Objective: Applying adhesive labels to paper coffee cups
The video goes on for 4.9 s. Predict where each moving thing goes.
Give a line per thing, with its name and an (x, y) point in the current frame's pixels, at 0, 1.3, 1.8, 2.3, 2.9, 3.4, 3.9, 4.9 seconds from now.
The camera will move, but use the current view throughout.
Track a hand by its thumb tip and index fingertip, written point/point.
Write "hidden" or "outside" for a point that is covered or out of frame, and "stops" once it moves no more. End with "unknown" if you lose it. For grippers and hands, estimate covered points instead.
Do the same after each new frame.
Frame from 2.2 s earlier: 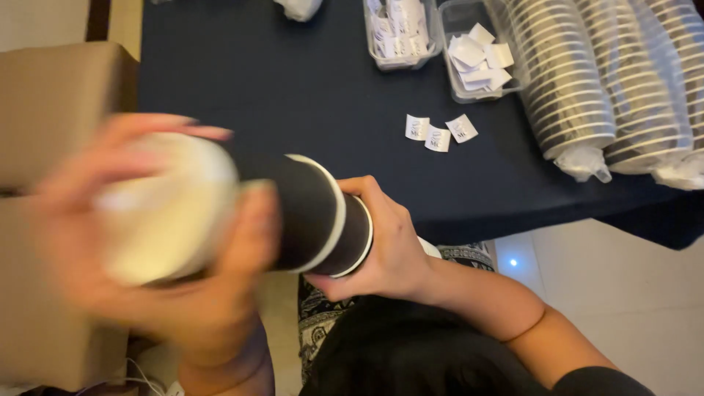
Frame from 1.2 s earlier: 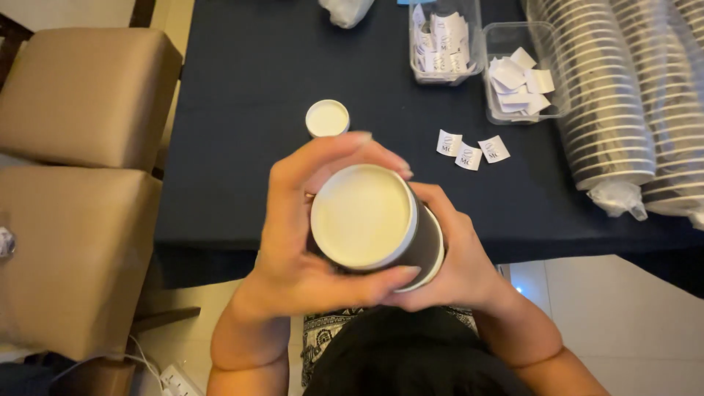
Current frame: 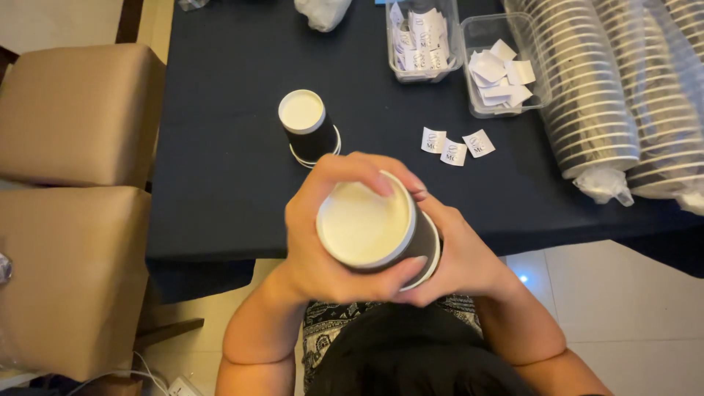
left hand: (422, 263)/(385, 192) (411, 280)/(384, 198) (246, 220)/outside (328, 95)/(267, 55) (428, 270)/(376, 186) (296, 58)/(216, 23) (415, 271)/(381, 208) (380, 270)/(351, 137)
right hand: (394, 287)/(387, 203) (384, 292)/(388, 204) (371, 277)/(416, 191) (380, 282)/(414, 189) (400, 287)/(412, 217) (384, 275)/(410, 204) (393, 280)/(400, 200) (390, 280)/(410, 197)

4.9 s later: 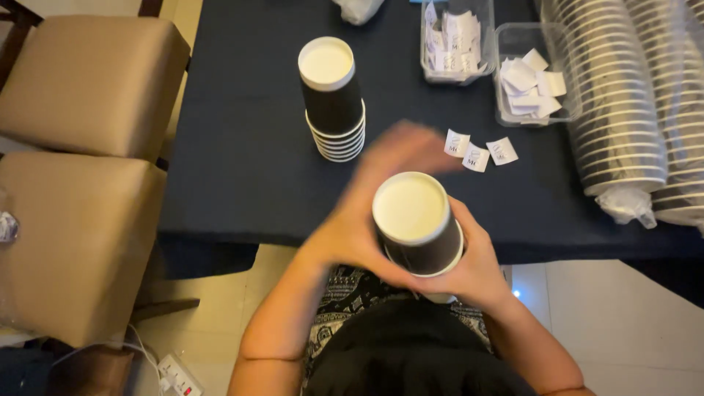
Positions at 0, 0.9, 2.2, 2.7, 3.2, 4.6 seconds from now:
stack of black paper cups: (419, 231) (410, 237) (402, 239) (397, 276) (391, 247) (418, 245)
left hand: (411, 261)/(396, 122) (333, 4)/outside unknown
right hand: (407, 276)/(435, 194) (392, 278)/(428, 210) (387, 284)/(417, 217) (394, 303)/(399, 244) (381, 284)/(407, 226) (401, 281)/(426, 210)

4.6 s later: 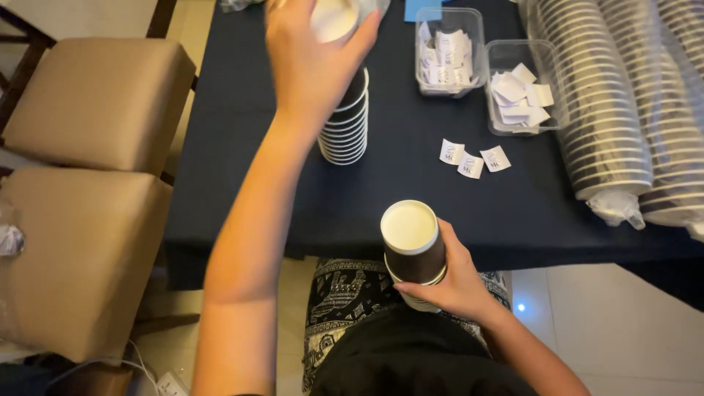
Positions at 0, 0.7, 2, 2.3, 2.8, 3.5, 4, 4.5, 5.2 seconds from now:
stack of black paper cups: (414, 249) (451, 258) (398, 298) (392, 283) (392, 267) (384, 272) (385, 296) (382, 281) (383, 288)
right hand: (398, 284)/(421, 214) (434, 285)/(461, 217) (393, 312)/(381, 270) (415, 195)/(448, 135) (367, 293)/(395, 222) (386, 219)/(440, 134) (371, 301)/(358, 269) (386, 198)/(412, 133) (424, 206)/(469, 152)

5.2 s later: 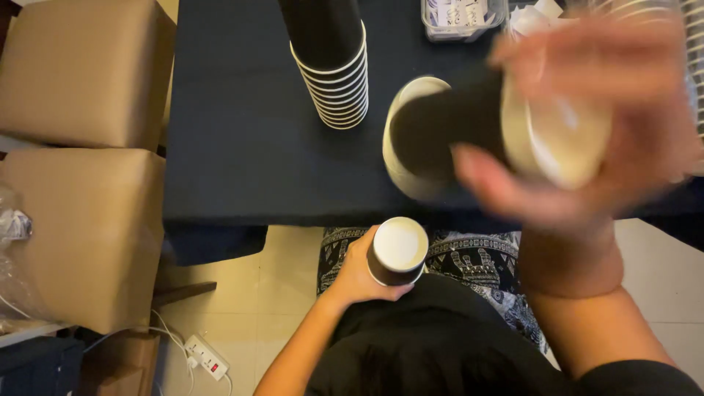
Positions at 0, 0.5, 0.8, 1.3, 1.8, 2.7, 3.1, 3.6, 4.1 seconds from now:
stack of black paper cups: (397, 254) (399, 242) (412, 278) (399, 254) (418, 284) (420, 289) (411, 267) (410, 250) (413, 281)
left hand: (409, 282)/(395, 228) (414, 281)/(391, 224) (421, 305)/(411, 257) (415, 289)/(396, 225) (423, 315)/(425, 263) (422, 324)/(435, 257) (419, 310)/(416, 246) (420, 294)/(404, 219) (415, 329)/(431, 257)
right hand: (447, 166)/(508, 92) (389, 263)/(396, 192) (396, 297)/(386, 256) (420, 172)/(459, 64) (453, 287)/(445, 224) (464, 287)/(455, 196) (402, 91)/outside (390, 284)/(399, 211) unknown

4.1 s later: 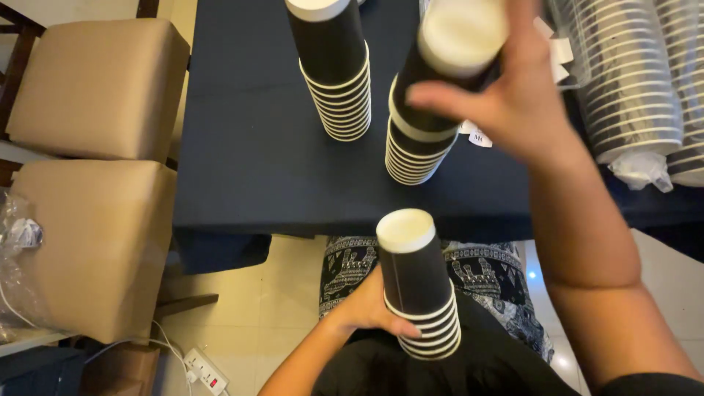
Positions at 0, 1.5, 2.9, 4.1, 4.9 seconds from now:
stack of black paper cups: (418, 286) (381, 236) (386, 306) (371, 296) (341, 253)
left hand: (420, 333)/(435, 263) (399, 264)/(358, 205) (400, 333)/(373, 252) (391, 341)/(385, 275) (387, 293)/(342, 239)

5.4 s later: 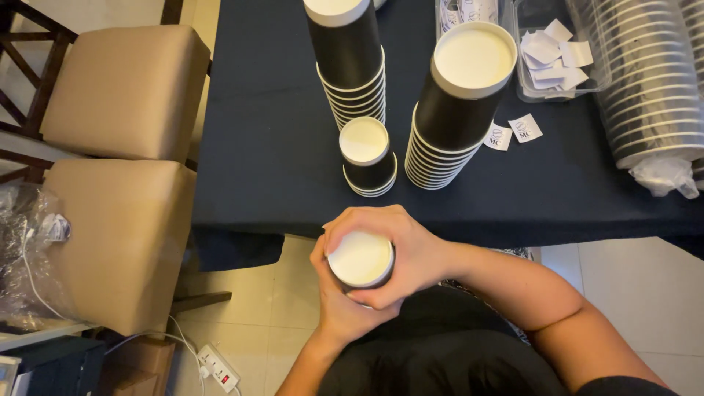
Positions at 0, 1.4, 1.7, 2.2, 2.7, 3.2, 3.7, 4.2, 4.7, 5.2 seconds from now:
stack of black paper cups: (361, 264) (357, 258) (354, 275) (307, 237) (307, 238) hidden hidden hidden hidden hidden
tall stack of black paper cups: (349, 68) (349, 68) (349, 68) (349, 68) (349, 68) (349, 68) (349, 68) (349, 68) (350, 36) outside
tall stack of black paper cups: (455, 112) (455, 112) (455, 112) (455, 112) (455, 112) (455, 112) (455, 112) (455, 112) (419, 71) (388, 26)
short stack of black paper cups: (368, 157) (368, 157) (368, 157) (368, 157) (368, 157) (356, 148) (369, 138) (369, 138) (373, 135) (342, 86)
left hand: (396, 294)/(334, 235) (305, 259)/(335, 230) (317, 252)/(347, 235) (276, 246)/(299, 219) (274, 251)/(307, 217) (301, 247)/(316, 214) (317, 235)/(308, 191) (387, 213)/(303, 142) (399, 180)/(306, 105) (371, 126)/(296, 51)
right hand: (350, 295)/(332, 250) (345, 273)/(368, 235) (347, 326)/(346, 286) (328, 175)/(357, 114) (320, 273)/(320, 192) (333, 160)/(354, 113) (349, 158)/(363, 126) (437, 178)/(505, 114) (413, 142)/(438, 58) (381, 101)/(399, 32)

